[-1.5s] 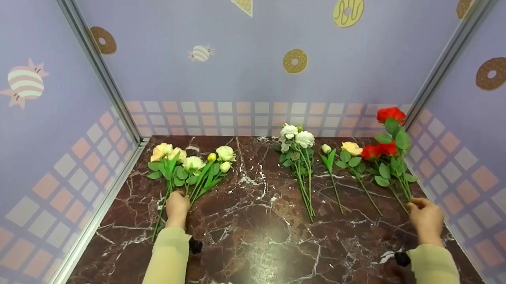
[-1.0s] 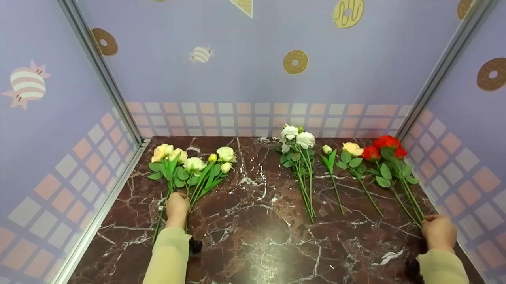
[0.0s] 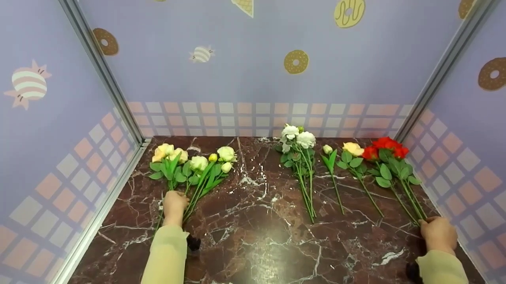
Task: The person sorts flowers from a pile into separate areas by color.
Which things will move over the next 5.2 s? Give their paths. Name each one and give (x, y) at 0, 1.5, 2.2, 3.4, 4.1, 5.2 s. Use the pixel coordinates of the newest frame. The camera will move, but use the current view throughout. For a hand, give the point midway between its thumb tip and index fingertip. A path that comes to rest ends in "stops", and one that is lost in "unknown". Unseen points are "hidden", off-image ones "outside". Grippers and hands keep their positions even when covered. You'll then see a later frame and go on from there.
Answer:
short cream rose: (191, 180) (218, 172) (242, 176) (267, 167) (269, 172) (269, 175)
left hand: (183, 192) (219, 179) (246, 187) (237, 186) (189, 190) (185, 193)
right hand: (419, 217) (340, 194) (273, 209) (270, 204) stops

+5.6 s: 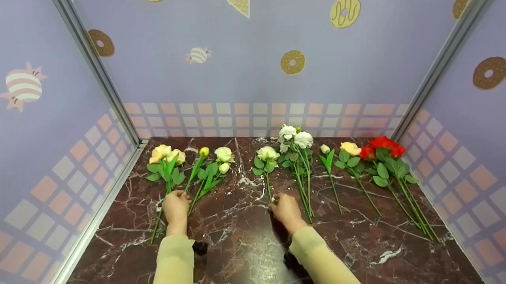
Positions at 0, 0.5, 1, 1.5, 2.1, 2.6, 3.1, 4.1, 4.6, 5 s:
yellow tulip: (191, 181) (200, 172) (228, 177) (247, 177) (253, 178) (273, 169) (301, 161) (337, 172) (330, 174) (328, 176)
left hand: (182, 190) (200, 180) (232, 182) (253, 191) (258, 190) (243, 187) (201, 185) (190, 196) stops
right hand: (269, 199) (262, 197) (251, 207) (251, 213) (257, 209) (277, 204) (302, 195) (341, 192) (339, 195) (340, 199)

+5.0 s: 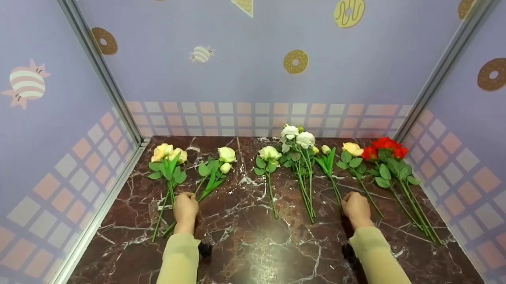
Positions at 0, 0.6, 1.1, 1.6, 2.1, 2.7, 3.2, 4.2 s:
long cream rose: (206, 177) (201, 175) (196, 169) (214, 167) (238, 173) (252, 171) (267, 168) (264, 172)
left hand: (191, 193) (190, 189) (193, 182) (218, 179) (245, 185) (252, 185) (207, 188) (194, 201)
right hand: (341, 199) (343, 201) (336, 189) (293, 194) (254, 212) (261, 208) (274, 198) (272, 199)

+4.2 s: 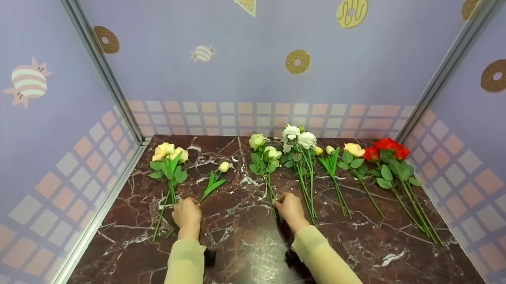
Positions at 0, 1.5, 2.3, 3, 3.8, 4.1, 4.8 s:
white tulip: (203, 196) (227, 180) (249, 179) (298, 168) (343, 169) (337, 174) (335, 177)
left hand: (195, 201) (233, 182) (251, 185) (202, 183) (167, 195) stops
right hand: (273, 199) (251, 207) (255, 211) (298, 198) (344, 188) (345, 192) (342, 194)

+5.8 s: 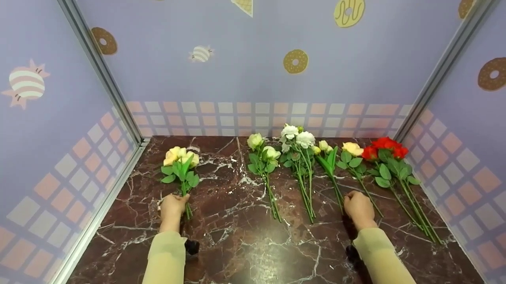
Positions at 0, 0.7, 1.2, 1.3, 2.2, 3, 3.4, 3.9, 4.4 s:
white tulip: (183, 181) (182, 183) (179, 181) (178, 181) (175, 180) (215, 163) (237, 172) (253, 178) (256, 181)
left hand: (184, 195) (181, 193) (175, 194) (172, 194) (177, 191) (217, 172) (245, 178) (261, 187) (262, 191)
right hand: (344, 194) (345, 194) (345, 194) (345, 194) (346, 193) (311, 184) (283, 194) (260, 205) (263, 209)

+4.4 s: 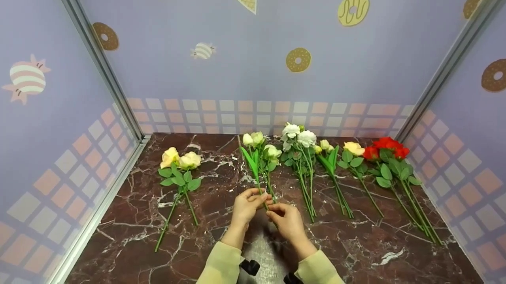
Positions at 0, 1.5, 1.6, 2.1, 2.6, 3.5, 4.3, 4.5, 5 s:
white tulip: (258, 180) (335, 171) (338, 172) stops
peach rose: (180, 181) (180, 181) (180, 181) (180, 181) (181, 180) (194, 160) (254, 165) (258, 168) (267, 164)
left hand: (263, 189) (187, 194) (187, 194) (186, 194) (188, 193) (205, 176) (262, 188) stops
right hand: (264, 207) (337, 184) (341, 185) (342, 192) (342, 190) (308, 185) (263, 208) (265, 211) (276, 207)

